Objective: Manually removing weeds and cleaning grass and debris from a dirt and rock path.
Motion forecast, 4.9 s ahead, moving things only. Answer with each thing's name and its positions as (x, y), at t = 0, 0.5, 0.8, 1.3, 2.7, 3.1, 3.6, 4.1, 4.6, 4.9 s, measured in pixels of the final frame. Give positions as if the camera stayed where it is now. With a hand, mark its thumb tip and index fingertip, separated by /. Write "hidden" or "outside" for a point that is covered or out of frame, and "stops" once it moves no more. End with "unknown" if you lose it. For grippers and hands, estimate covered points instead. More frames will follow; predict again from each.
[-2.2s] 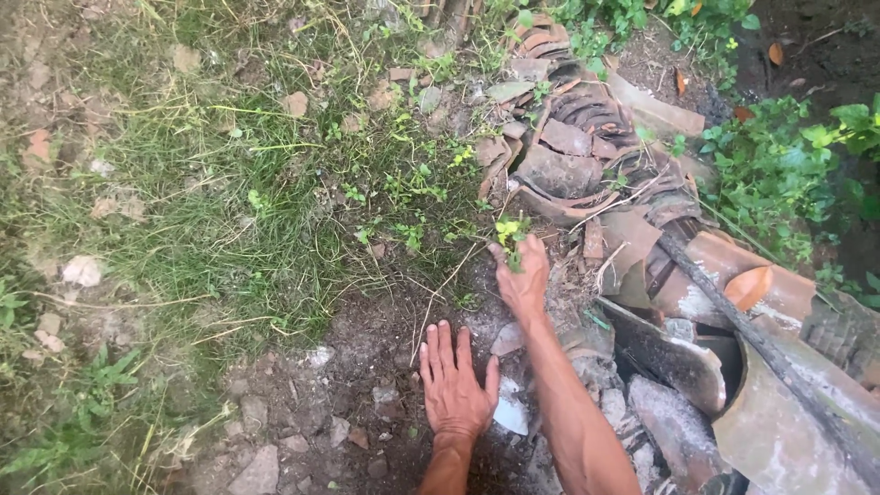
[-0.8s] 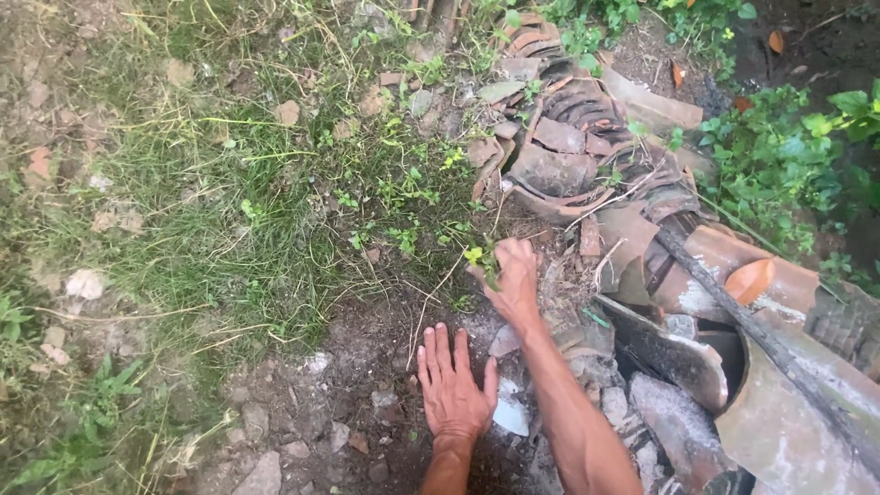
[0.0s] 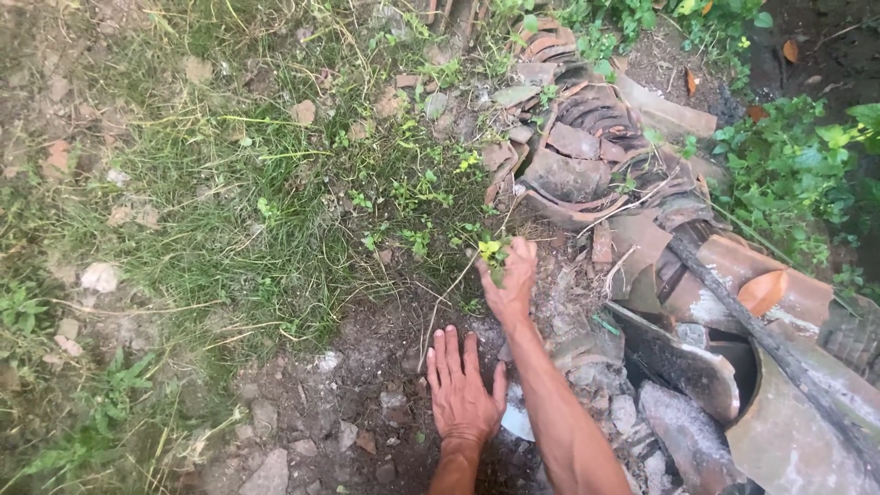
bunch of weeds with yellow-green leaves: (492, 256) (523, 256) (524, 254) (501, 261) (519, 237) (538, 237) (523, 235) (555, 237) (512, 246) (505, 251)
right hand: (476, 258)/(487, 254) (492, 246)/(502, 243) (492, 260)/(502, 255) (484, 264)/(487, 258) (502, 253)/(512, 245) (517, 245)/(522, 234) (503, 248)/(513, 239) (521, 240)/(533, 226) (503, 250)/(508, 249) (506, 256)/(508, 250)

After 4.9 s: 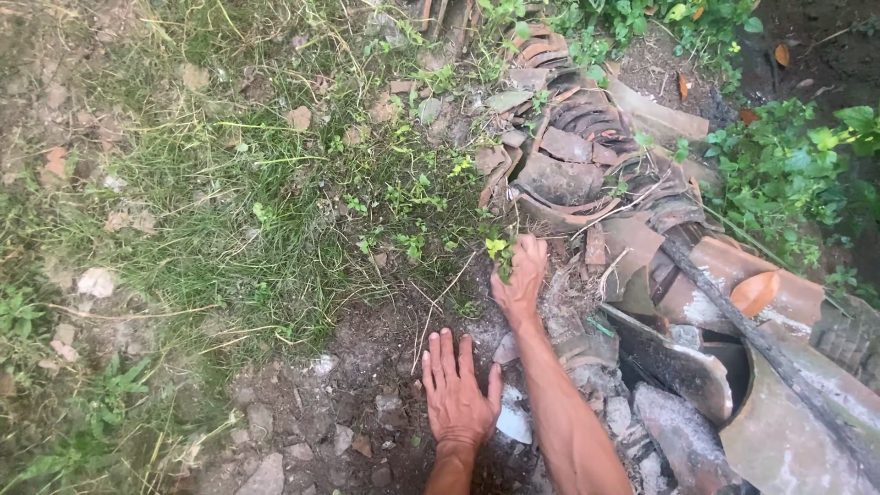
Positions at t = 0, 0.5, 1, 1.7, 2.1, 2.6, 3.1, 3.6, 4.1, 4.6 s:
bunch of weeds with yellow-green leaves: (499, 253) (575, 239) (517, 225) (553, 227) (502, 222) (586, 242) (558, 241) (589, 243) (534, 220) (513, 233)
right hand: (500, 258)/(502, 252) (531, 240)/(560, 232) (490, 236)/(513, 232) (517, 229)/(533, 221) (482, 235)/(499, 227) (533, 229)/(547, 216) (525, 236)/(539, 234) (534, 235)/(542, 227) (505, 223)/(528, 215) (504, 236)/(513, 224)

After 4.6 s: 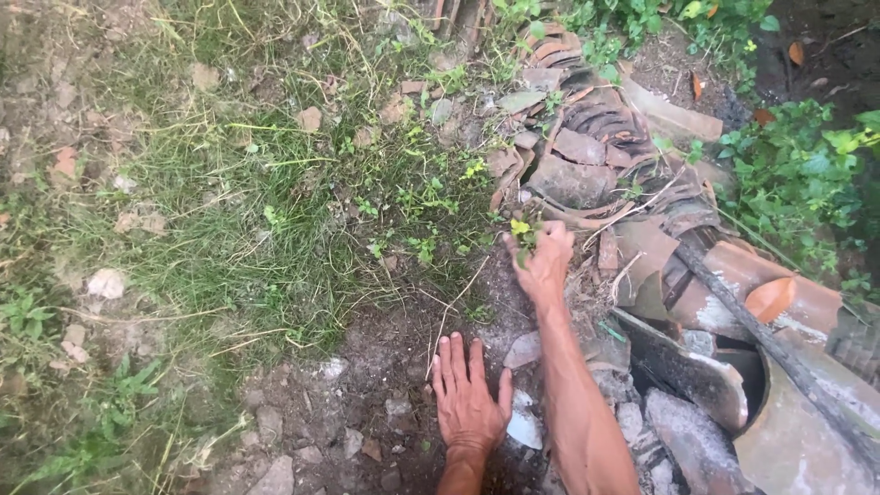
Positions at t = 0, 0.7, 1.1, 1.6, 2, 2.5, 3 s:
bunch of weeds with yellow-green leaves: (523, 235) (558, 226) (540, 219) (542, 225) (523, 202) (508, 197) (544, 261)
right hand: (513, 238)/(522, 226) (535, 228)/(554, 221) (517, 218)/(536, 219) (521, 220)/(532, 212) (530, 211)/(529, 218) (517, 217)/(520, 210) (522, 256)/(529, 253)

